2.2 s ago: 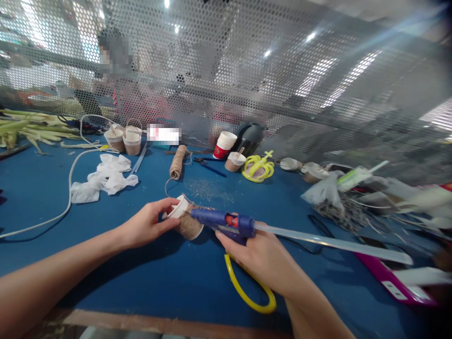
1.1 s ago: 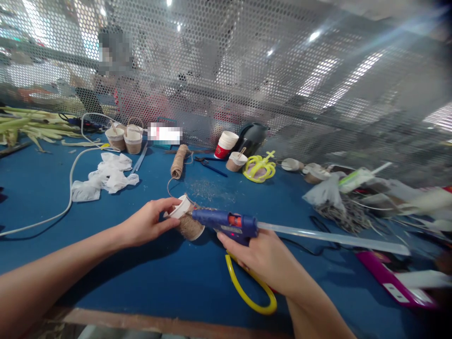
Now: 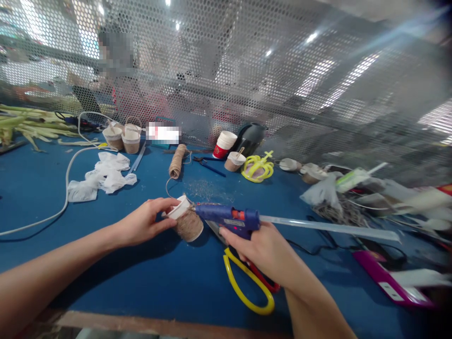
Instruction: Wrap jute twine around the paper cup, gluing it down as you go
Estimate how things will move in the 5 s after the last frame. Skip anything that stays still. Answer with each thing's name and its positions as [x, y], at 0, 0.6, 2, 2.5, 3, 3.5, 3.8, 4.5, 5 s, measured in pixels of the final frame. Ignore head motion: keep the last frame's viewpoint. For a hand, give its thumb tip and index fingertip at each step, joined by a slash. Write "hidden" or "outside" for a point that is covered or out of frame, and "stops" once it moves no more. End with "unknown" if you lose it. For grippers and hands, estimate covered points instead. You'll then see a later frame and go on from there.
twine-wrapped paper cup: [187, 220] [186, 220] [186, 221] [184, 214] [188, 218] [191, 230] [188, 233] [182, 236] [181, 233]
blue hot glue gun: [230, 218] [231, 215] [229, 211] [235, 188] [213, 183] [217, 192] stops
jute twine strand: [167, 187] [167, 187] [167, 187] [167, 187] [167, 187] [191, 187] [205, 188] [210, 192] [206, 197]
left hand: [177, 221]/[186, 210] [177, 221]/[185, 209] [176, 220]/[186, 207] [176, 214]/[182, 202] [173, 220]/[182, 213] [174, 232]/[182, 226] [173, 227]/[183, 218] [173, 225]/[183, 214] [172, 224]/[181, 214]
right hand: [222, 229]/[235, 247] [222, 225]/[241, 248] [219, 222]/[235, 240] [225, 198]/[231, 200] [212, 184]/[213, 185] [195, 189]/[183, 199] [210, 191]/[205, 193] [208, 203]/[204, 195] [206, 218]/[195, 204]

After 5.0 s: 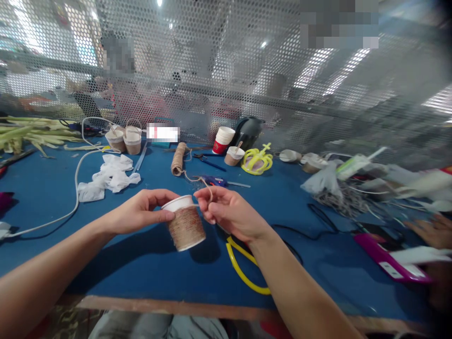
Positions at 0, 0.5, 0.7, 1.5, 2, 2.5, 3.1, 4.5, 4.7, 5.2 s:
jute twine strand: [206, 187] [200, 191] [200, 190] [200, 189] [202, 187] [203, 187] [196, 189] [194, 191] [191, 192] [184, 195]
left hand: [177, 215]/[184, 206] [178, 216]/[187, 208] [178, 213]/[185, 206] [176, 214]/[185, 205] [176, 215]/[183, 204] [181, 225]/[183, 214] [185, 223]/[181, 224] [184, 219]/[184, 220] [185, 218]/[183, 221] [185, 225]/[182, 229]
right hand: [207, 207]/[197, 195] [200, 199]/[201, 201] [200, 196]/[204, 201] [198, 195]/[203, 200] [198, 194]/[201, 202] [199, 194]/[200, 200] [196, 202]/[197, 207] [191, 205]/[191, 208] [190, 206]/[191, 210] [190, 201]/[190, 202]

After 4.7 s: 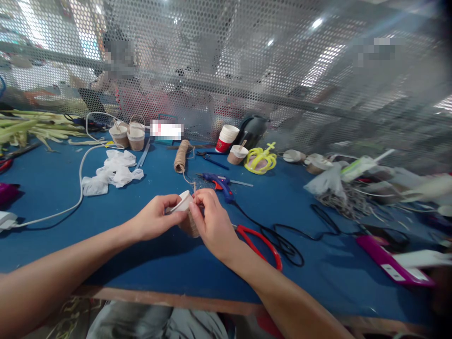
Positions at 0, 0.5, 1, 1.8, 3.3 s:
twine-wrapped paper cup: [187, 216] [195, 222] [209, 252] [203, 217] [186, 203]
blue hot glue gun: [220, 181] [220, 181] [220, 181] [219, 180] [222, 206]
jute twine strand: [194, 189] [187, 192] [173, 205] [171, 182] [171, 182]
left hand: [188, 214]/[186, 217] [187, 221]/[185, 225] [196, 250]/[191, 257] [189, 218]/[187, 223] [183, 203]/[183, 207]
right hand: [193, 202]/[194, 207] [194, 198]/[193, 198] [170, 203]/[169, 206] [220, 189]/[221, 188] [217, 214]/[212, 218]

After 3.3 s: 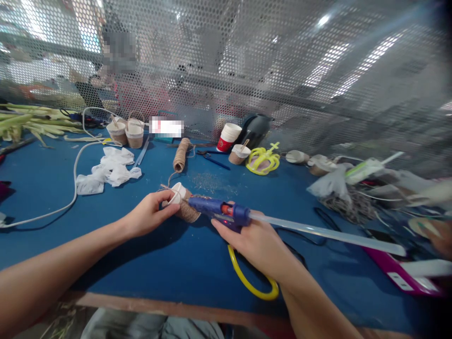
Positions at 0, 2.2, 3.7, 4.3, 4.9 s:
blue hot glue gun: [223, 211] [230, 202] [229, 206] [229, 198] [235, 174]
right hand: [217, 217]/[211, 222] [223, 211]/[228, 224] [222, 216]/[228, 230] [219, 208]/[234, 226] [230, 181]/[234, 191]

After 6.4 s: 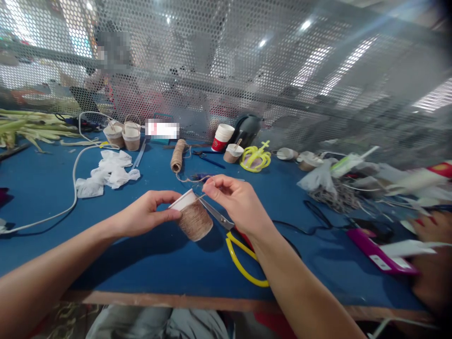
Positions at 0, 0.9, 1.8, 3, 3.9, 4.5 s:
right hand: [204, 186]/[206, 192] [201, 191]/[204, 196] [202, 185]/[202, 195] [199, 189]/[199, 195] [196, 193]/[197, 200] [196, 194]/[197, 202]

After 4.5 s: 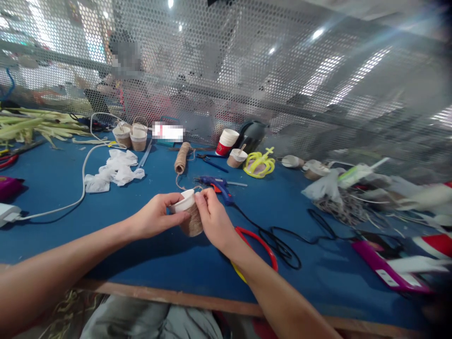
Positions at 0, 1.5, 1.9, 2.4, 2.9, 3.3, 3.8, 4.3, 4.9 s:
twine-wrapped paper cup: [189, 214] [188, 218] [187, 218] [190, 216] [190, 216] [185, 214] [199, 239] [212, 240] [195, 208]
blue hot glue gun: [217, 184] [217, 184] [217, 184] [217, 184] [217, 184] [217, 184] [217, 184] [217, 184] [221, 171]
jute twine strand: [196, 188] [193, 190] [193, 191] [195, 189] [194, 188] [192, 190] [181, 191] [176, 184] [171, 177]
left hand: [188, 215]/[186, 216] [179, 214]/[180, 216] [183, 214]/[181, 217] [183, 214]/[183, 215] [185, 218]/[186, 217] [185, 213]/[183, 216] [190, 239]/[189, 242] [189, 241]/[186, 247] [183, 211]/[182, 214]
right hand: [198, 193]/[198, 201] [191, 198]/[194, 205] [190, 200]/[193, 205] [196, 193]/[198, 201] [194, 194]/[197, 203] [188, 200]/[190, 205] [178, 187]/[177, 189] unknown

